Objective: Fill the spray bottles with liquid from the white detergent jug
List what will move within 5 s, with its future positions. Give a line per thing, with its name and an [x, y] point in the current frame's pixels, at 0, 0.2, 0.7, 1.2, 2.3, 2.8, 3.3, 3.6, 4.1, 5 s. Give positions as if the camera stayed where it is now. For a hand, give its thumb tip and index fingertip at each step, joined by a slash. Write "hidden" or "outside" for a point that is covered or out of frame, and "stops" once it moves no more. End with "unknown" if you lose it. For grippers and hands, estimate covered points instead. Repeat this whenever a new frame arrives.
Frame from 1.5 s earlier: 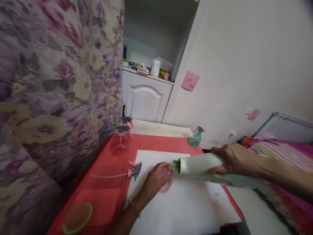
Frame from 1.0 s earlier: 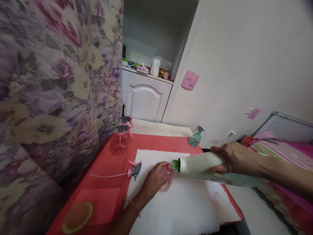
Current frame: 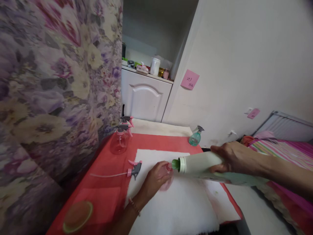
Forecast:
white detergent jug: [219, 170] [219, 170] [219, 171] [220, 182] [183, 151] stops
clear pink spray bottle body: [166, 179] [166, 179] [166, 179] [166, 178] [167, 173] [167, 176] [175, 181] [177, 188] [180, 189] [180, 189]
grey and pink spray head with tube: [135, 170] [135, 170] [135, 170] [135, 170] [135, 170] [135, 170] [135, 170] [135, 170] [136, 170] [149, 152]
left hand: [170, 176]/[170, 165] [170, 175]/[170, 164] [170, 175]/[170, 164] [169, 175]/[169, 164] [166, 182]/[163, 162] [163, 188]/[161, 165] [172, 191]/[163, 168] [172, 202]/[163, 175] [143, 186]/[143, 178] [164, 165]/[159, 161]
right hand: [210, 169]/[219, 161] [210, 169]/[218, 160] [211, 170]/[219, 161] [212, 174]/[216, 170] [186, 158]/[188, 157] [190, 198]/[188, 194] [190, 200]/[189, 199] [191, 201]/[189, 201] [194, 205]/[191, 205] [194, 204]/[190, 204]

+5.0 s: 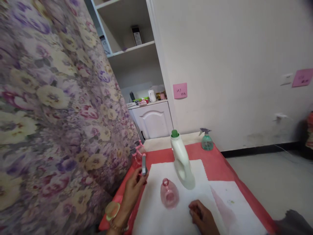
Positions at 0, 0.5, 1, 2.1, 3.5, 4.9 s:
grey and pink spray head with tube: [144, 166] [141, 167] [160, 172] [162, 175] [164, 175] [166, 174]
left hand: [146, 175]/[147, 172] [149, 173]/[148, 171] [164, 179]/[164, 175] [167, 181]/[167, 178] [168, 182]/[168, 178] [166, 188]/[165, 178]
right hand: [189, 210]/[190, 211] [190, 210]/[190, 211] [190, 211]/[190, 211] [190, 211]/[190, 211] [184, 199]/[182, 196] [167, 183]/[164, 183]

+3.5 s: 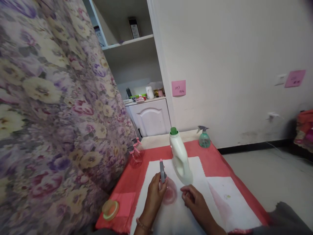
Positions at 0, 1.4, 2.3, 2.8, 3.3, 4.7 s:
clear pink spray bottle body: [169, 192] [167, 195] [165, 195] stops
left hand: [167, 179]/[167, 175] [165, 186]/[164, 175] [163, 185]/[161, 175] [161, 172]/[164, 173] stops
right hand: [183, 196]/[180, 192] [165, 181]/[163, 180] [166, 182]/[164, 182] [164, 180]/[163, 180] [161, 180]/[165, 178] [164, 179]/[165, 177]

